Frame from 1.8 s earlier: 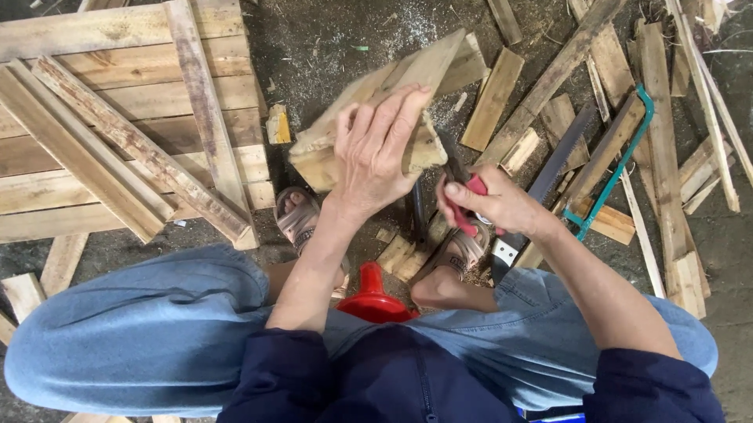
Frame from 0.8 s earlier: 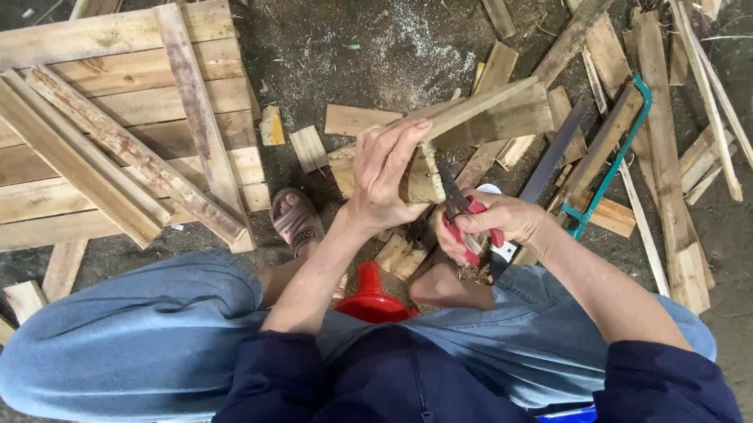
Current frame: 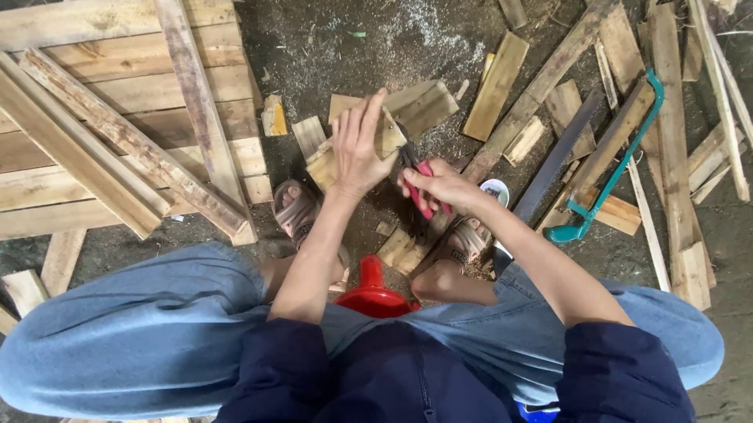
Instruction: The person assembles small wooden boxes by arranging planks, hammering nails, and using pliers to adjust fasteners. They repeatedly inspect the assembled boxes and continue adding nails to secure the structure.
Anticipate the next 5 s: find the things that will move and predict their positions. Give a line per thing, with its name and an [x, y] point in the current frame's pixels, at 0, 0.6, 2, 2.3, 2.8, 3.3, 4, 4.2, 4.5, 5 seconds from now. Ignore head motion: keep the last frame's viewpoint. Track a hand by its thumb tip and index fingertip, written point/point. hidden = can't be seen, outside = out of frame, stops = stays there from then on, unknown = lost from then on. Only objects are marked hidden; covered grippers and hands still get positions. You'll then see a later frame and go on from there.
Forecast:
small wooden box: [382, 132] [368, 123] [335, 107] [351, 134] [352, 129] [353, 133] [352, 136] [350, 136] [361, 134] [365, 136]
red-handled pliers: [418, 179] [396, 153] [457, 153] [441, 164] [436, 169] stops
left hand: [393, 136]/[383, 86] [351, 135]/[316, 88] [367, 153]/[383, 138] [342, 148]/[327, 136] [306, 143]/[297, 137] [311, 158]/[303, 152] [307, 167]/[300, 160] [305, 165]/[298, 160] [358, 172]/[312, 142] [360, 172]/[308, 145]
right hand: [404, 168]/[408, 191] [384, 167]/[376, 150] [447, 154]/[449, 146] [431, 172]/[448, 158] [381, 182]/[384, 184] [392, 178]/[392, 174] [392, 178]/[391, 170] [391, 179]/[391, 169] [400, 169]/[397, 173] [399, 167]/[402, 166]

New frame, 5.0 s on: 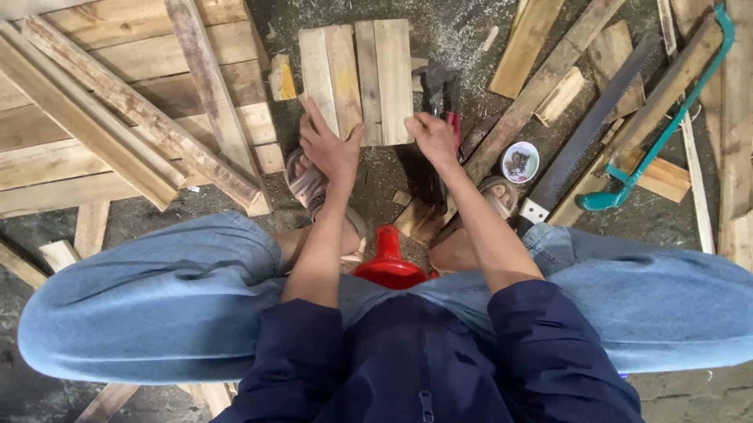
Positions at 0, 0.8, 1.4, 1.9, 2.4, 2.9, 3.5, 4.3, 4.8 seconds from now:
small wooden box: [356, 83] [374, 56] stops
small floral bowl of nails: [520, 162] [517, 158] [508, 91] [448, 113] [441, 169] [440, 172] stops
left hand: [367, 128]/[309, 101] [360, 123]/[334, 96] [363, 98]/[321, 72] [404, 57]/[474, 42] [388, 125]/[475, 95] [382, 128]/[478, 105] stops
right hand: [409, 121]/[413, 121] [537, 150]/[533, 143] [533, 86]/[532, 78] [478, 83]/[483, 67] [493, 201]/[444, 181] [509, 176]/[446, 137] [515, 197]/[453, 159] [542, 201]/[471, 174] [608, 183]/[486, 164]

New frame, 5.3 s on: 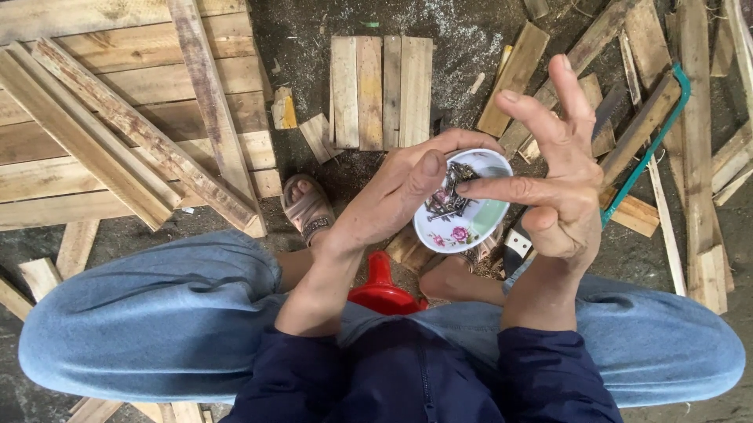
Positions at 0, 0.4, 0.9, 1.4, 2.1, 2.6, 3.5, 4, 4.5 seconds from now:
small wooden box: [380, 93] [380, 93] [380, 93] [380, 93] [380, 93] [380, 93] [382, 87] [349, 69] [342, 73]
small floral bowl of nails: [462, 200] [461, 199] [458, 192] [456, 167] [500, 164] [512, 186] [506, 193] stops
small metal nail: hidden hidden hidden hidden [658, 108] [705, 145] hidden hidden hidden
left hand: [438, 158]/[494, 148] [438, 162]/[493, 147] [443, 158]/[487, 140] [454, 142]/[481, 117] [487, 148]/[476, 138] [495, 165]/[495, 176] [348, 129]/[329, 119] [318, 126]/[291, 112] [318, 128]/[308, 141]
right hand: [541, 224]/[467, 185] [523, 210]/[466, 182] [468, 188]/[458, 171] [444, 156]/[454, 156] [664, 103]/[671, 98] [724, 144]/[725, 143] [440, 141]/[439, 142] [423, 122]/[421, 128] [432, 141]/[430, 147]

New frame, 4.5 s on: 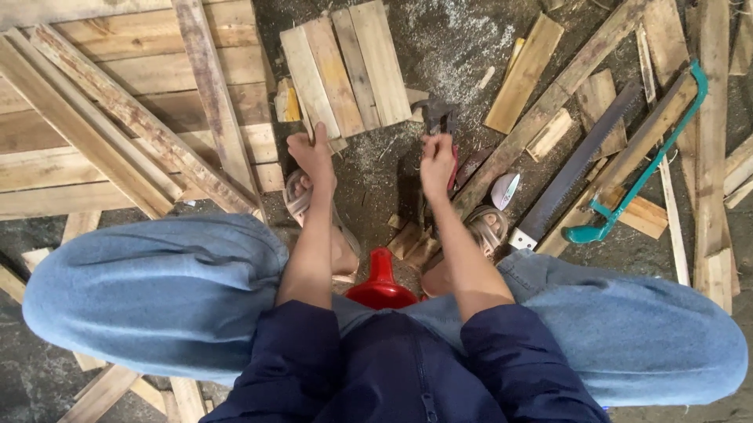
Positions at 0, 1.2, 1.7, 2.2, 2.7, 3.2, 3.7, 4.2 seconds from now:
small wooden box: [345, 71] [351, 61] [349, 64] [351, 85] [360, 82] stops
black claw hammer: [437, 123] [437, 123] [437, 159] [432, 100] [440, 101] stops
left hand: [320, 123]/[309, 136] [330, 108]/[317, 136] [327, 114]/[317, 122] [326, 133]/[312, 136] [334, 127]/[318, 130] [382, 130]/[381, 121] [396, 142]/[398, 135] [399, 141]/[397, 139]
right hand: [431, 138]/[430, 144] [434, 160]/[431, 161] [436, 184]/[435, 183] [451, 120]/[445, 123] [425, 130]/[424, 137] [414, 132]/[413, 133] [408, 135]/[405, 135] [439, 115]/[440, 106]

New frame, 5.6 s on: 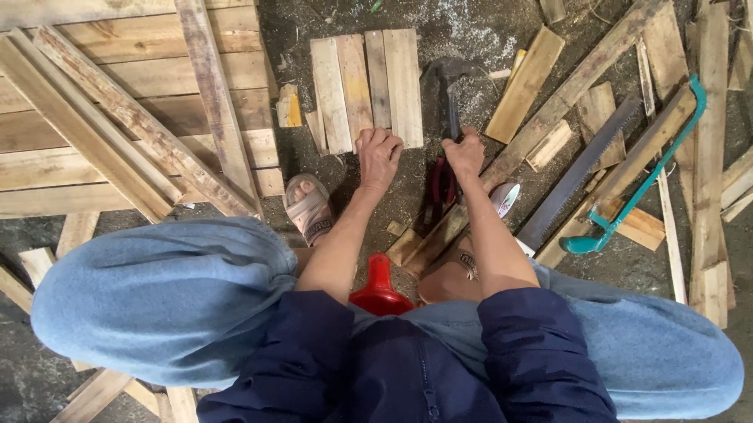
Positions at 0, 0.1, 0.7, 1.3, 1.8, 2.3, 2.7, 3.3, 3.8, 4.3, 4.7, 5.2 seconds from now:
black claw hammer: [452, 106] [452, 102] [477, 149] [471, 161] [465, 169] [467, 170] [453, 165] [435, 159] [450, 152] [436, 157] stops
right hand: [446, 143]/[460, 133] [455, 134]/[462, 132] [457, 144]/[460, 153] [462, 154]/[459, 168] [459, 163]/[456, 178] [460, 164]/[456, 180] [445, 161]/[442, 178] [428, 164]/[430, 172] [442, 155]/[438, 169] [427, 163]/[427, 175] stops

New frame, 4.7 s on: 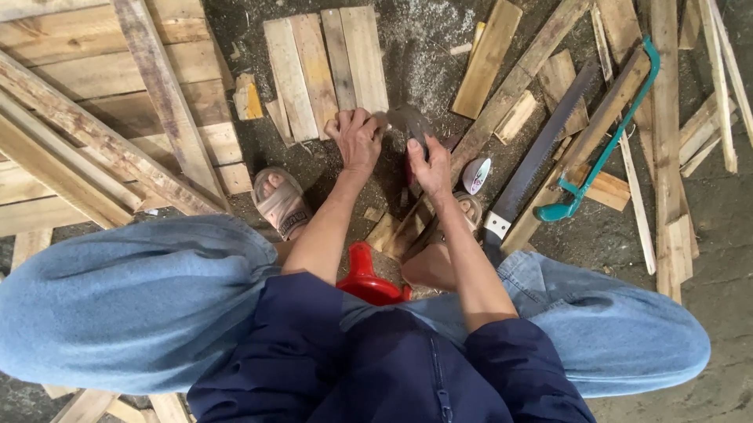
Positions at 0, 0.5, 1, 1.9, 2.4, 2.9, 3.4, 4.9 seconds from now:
black claw hammer: [416, 136] [412, 138] [418, 135] [410, 135] [416, 136] [408, 139] [418, 131] [411, 157]
left hand: [380, 130]/[377, 129] [377, 131]/[375, 130] [376, 144]/[379, 128] [371, 151]/[373, 126] [369, 153]/[374, 116] [362, 151]/[373, 115] stops
right hand: [407, 139]/[407, 155] [404, 141]/[407, 151] [407, 142]/[411, 144] [402, 139]/[406, 149] [407, 142]/[417, 156] [402, 146]/[413, 159] [411, 135]/[412, 155] [410, 155]/[404, 170]

